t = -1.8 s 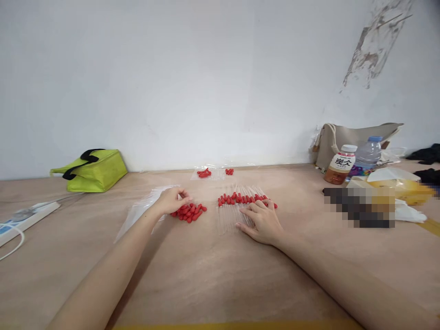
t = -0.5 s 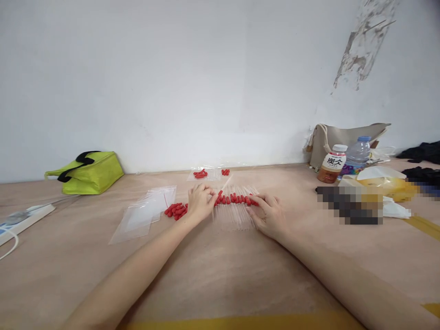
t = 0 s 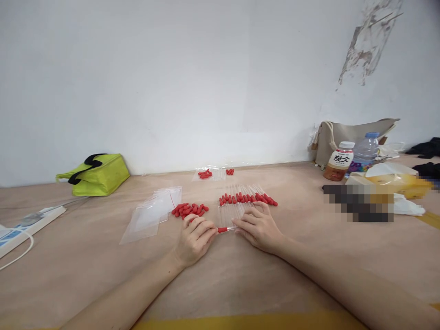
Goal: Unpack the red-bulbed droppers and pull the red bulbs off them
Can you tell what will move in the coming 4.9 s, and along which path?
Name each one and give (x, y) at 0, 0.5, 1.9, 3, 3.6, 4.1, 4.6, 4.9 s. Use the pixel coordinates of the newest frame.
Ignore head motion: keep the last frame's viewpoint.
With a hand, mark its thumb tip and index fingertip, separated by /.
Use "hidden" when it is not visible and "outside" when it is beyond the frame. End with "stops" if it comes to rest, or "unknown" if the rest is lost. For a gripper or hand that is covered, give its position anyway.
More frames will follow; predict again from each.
red dropper bulb: (222, 230) (223, 233) (177, 199) hidden hidden hidden hidden hidden
red dropper bulb: hidden hidden hidden (267, 197) (226, 200) (232, 224) (231, 232) (238, 231)
clear glass dropper tube: hidden hidden hidden hidden (243, 204) (222, 226) (223, 233) (222, 231)
left hand: (214, 231)/(218, 232) (225, 237)/(226, 231) (176, 200)/(171, 200) (171, 198)/(172, 198) (209, 223)/(213, 213) (220, 228)/(222, 226) (221, 232)/(222, 232) (213, 230)/(216, 231)
right hand: (238, 229)/(232, 223) (235, 234)/(231, 232) (249, 211)/(246, 210) (263, 197)/(266, 198) (254, 206)/(251, 205) (236, 229)/(233, 222) (235, 233)/(234, 234) (243, 230)/(241, 232)

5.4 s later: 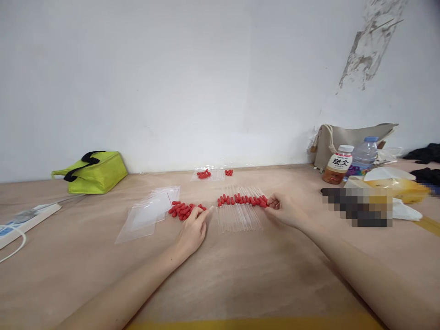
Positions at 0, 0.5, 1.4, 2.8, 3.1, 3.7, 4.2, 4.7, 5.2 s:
red dropper bulb: hidden hidden (260, 202) (234, 237) (235, 237) (261, 208) (259, 210) hidden hidden
clear glass dropper tube: hidden hidden (244, 197) (225, 236) (225, 236) (210, 207) (214, 213) (215, 218) hidden
left hand: (202, 221)/(213, 210) (215, 220)/(217, 217) (209, 220)/(210, 208) (219, 233)/(222, 236) (219, 233)/(223, 236) (201, 221)/(212, 206) (212, 218)/(217, 215) (214, 222)/(217, 217) (214, 224)/(217, 219)
right hand: (267, 208)/(267, 207) (259, 206)/(261, 208) (251, 203)/(252, 205) (239, 238)/(243, 242) (240, 239)/(243, 244) (266, 207)/(264, 202) (263, 210)/(262, 213) (266, 205)/(267, 204) (265, 203)/(266, 205)

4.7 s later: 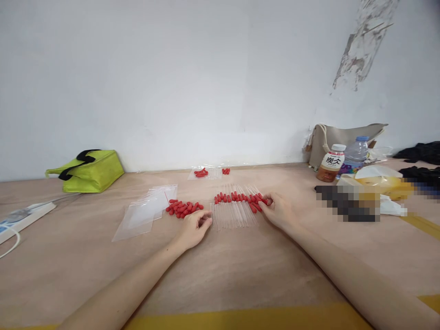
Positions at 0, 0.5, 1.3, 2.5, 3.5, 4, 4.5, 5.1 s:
red dropper bulb: (266, 201) (265, 200) (229, 223) (253, 202) hidden hidden hidden hidden
clear glass dropper tube: hidden (256, 189) (220, 223) (210, 206) (211, 212) hidden hidden hidden
red dropper bulb: hidden hidden hidden hidden (265, 198) (264, 196) (231, 221) (229, 226)
clear glass dropper tube: hidden hidden hidden hidden hidden (254, 187) (219, 221) (220, 226)
left hand: (211, 219)/(214, 214) (211, 222)/(214, 217) (217, 224)/(221, 222) (201, 219)/(209, 208) (210, 218)/(213, 211) (204, 222)/(211, 218) (211, 223)/(218, 216) (216, 224)/(218, 226)
right hand: (262, 202)/(263, 201) (261, 201)/(262, 203) (238, 222)/(238, 224) (254, 205)/(248, 201) (263, 197)/(263, 200) (262, 195)/(264, 199) (238, 222)/(237, 221) (230, 227)/(231, 226)

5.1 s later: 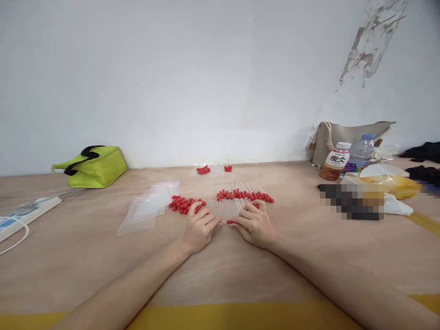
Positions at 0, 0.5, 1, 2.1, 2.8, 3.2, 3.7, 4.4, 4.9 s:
red dropper bulb: (231, 222) (232, 223) (263, 200) hidden hidden hidden hidden hidden hidden
clear glass dropper tube: (223, 222) (224, 223) (207, 203) (210, 210) hidden hidden hidden hidden hidden
red dropper bulb: hidden hidden hidden hidden (272, 197) (263, 189) (231, 218) (230, 227) (249, 213)
clear glass dropper tube: hidden hidden hidden hidden (263, 187) (251, 178) (221, 219) (223, 227) (212, 215)
left hand: (219, 220)/(221, 221) (219, 221)/(221, 223) (201, 213)/(209, 202) (208, 211)/(213, 210) (202, 213)/(210, 208) (206, 211)/(211, 202) (220, 219)/(221, 219) (221, 226)/(221, 226) (206, 218)/(210, 216)
right hand: (233, 223)/(233, 222) (236, 223)/(233, 224) (263, 197)/(258, 192) (265, 192)/(266, 194) (272, 197)/(271, 199) (267, 194)/(267, 194) (236, 220)/(232, 217) (236, 227)/(235, 229) (252, 213)/(247, 211)

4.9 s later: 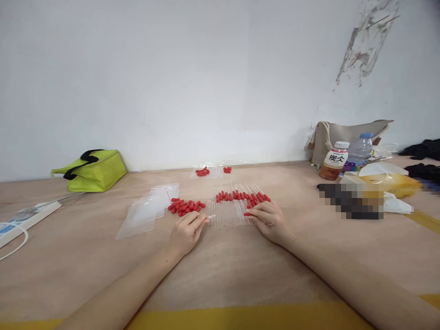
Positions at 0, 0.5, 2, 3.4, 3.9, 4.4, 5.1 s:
red dropper bulb: (247, 214) (269, 204) hidden hidden hidden hidden hidden
clear glass dropper tube: (211, 217) (207, 205) (208, 213) hidden hidden hidden hidden
red dropper bulb: hidden hidden (268, 196) (234, 218) (231, 224) (238, 221) (265, 202)
clear glass dropper tube: hidden hidden (259, 188) (222, 218) (223, 225) (218, 221) (208, 208)
left hand: (205, 220)/(208, 218) (200, 208)/(207, 201) (203, 215)/(210, 209) (215, 220)/(219, 210) (219, 224)/(221, 225) (210, 223)/(214, 222) (204, 211)/(209, 212)
right hand: (251, 215)/(246, 213) (267, 204)/(271, 204) (270, 198)/(265, 197) (238, 218)/(238, 220) (232, 226)/(231, 224) (241, 221)/(239, 222) (262, 196)/(263, 196)

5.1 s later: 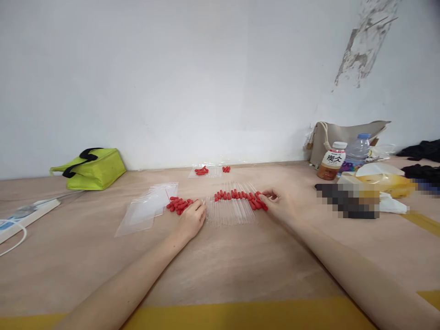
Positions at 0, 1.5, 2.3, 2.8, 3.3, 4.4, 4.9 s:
red dropper bulb: hidden (258, 182) (233, 225) (234, 229) (247, 218) (267, 203) (266, 206)
clear glass dropper tube: hidden (249, 171) (223, 225) (224, 228) (210, 213) (205, 212) (206, 212)
left hand: (203, 210)/(208, 211) (198, 213)/(201, 209) (218, 225)/(218, 226) (217, 228)/(218, 229) (202, 218)/(208, 216) stops
right hand: (261, 195)/(262, 196) (256, 183)/(258, 188) (233, 229)/(231, 222) (237, 230)/(237, 231) (249, 220)/(245, 219) (267, 199)/(270, 203) (269, 199)/(270, 205)

